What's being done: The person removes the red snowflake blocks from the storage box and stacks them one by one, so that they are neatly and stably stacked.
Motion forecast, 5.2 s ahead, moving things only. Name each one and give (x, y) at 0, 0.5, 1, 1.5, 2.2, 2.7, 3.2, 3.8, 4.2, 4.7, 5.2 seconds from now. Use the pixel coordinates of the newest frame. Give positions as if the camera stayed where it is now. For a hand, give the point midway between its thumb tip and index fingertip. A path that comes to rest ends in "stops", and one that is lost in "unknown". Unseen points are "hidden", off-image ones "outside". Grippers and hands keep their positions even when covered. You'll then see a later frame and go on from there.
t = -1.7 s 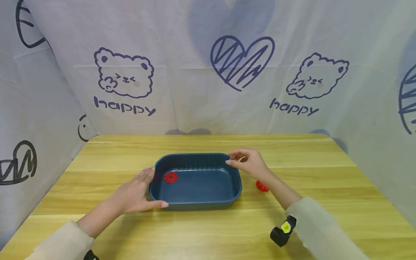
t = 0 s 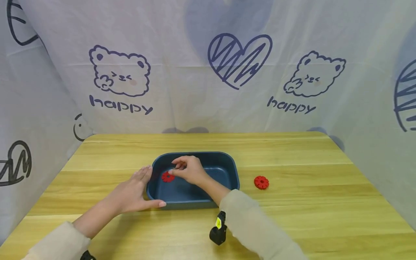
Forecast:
red snowflake block: (168, 177) (168, 177) (168, 176) (171, 181) (180, 185) (188, 182) (194, 178) (200, 174) (203, 175) (214, 173) (228, 169)
right hand: (172, 166) (172, 172) (173, 174) (175, 178) (184, 181) (191, 177) (197, 173) (203, 170) (206, 171) (216, 170) (231, 168)

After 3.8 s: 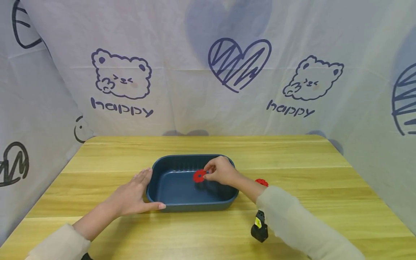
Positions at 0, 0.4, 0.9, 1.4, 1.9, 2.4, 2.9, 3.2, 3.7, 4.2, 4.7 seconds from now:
red snowflake block: (200, 176) (203, 176) (214, 175) (228, 171) (241, 171) (253, 174) (261, 183) stops
right hand: (203, 172) (206, 173) (216, 172) (230, 170) (244, 169) (255, 173) (263, 182) stops

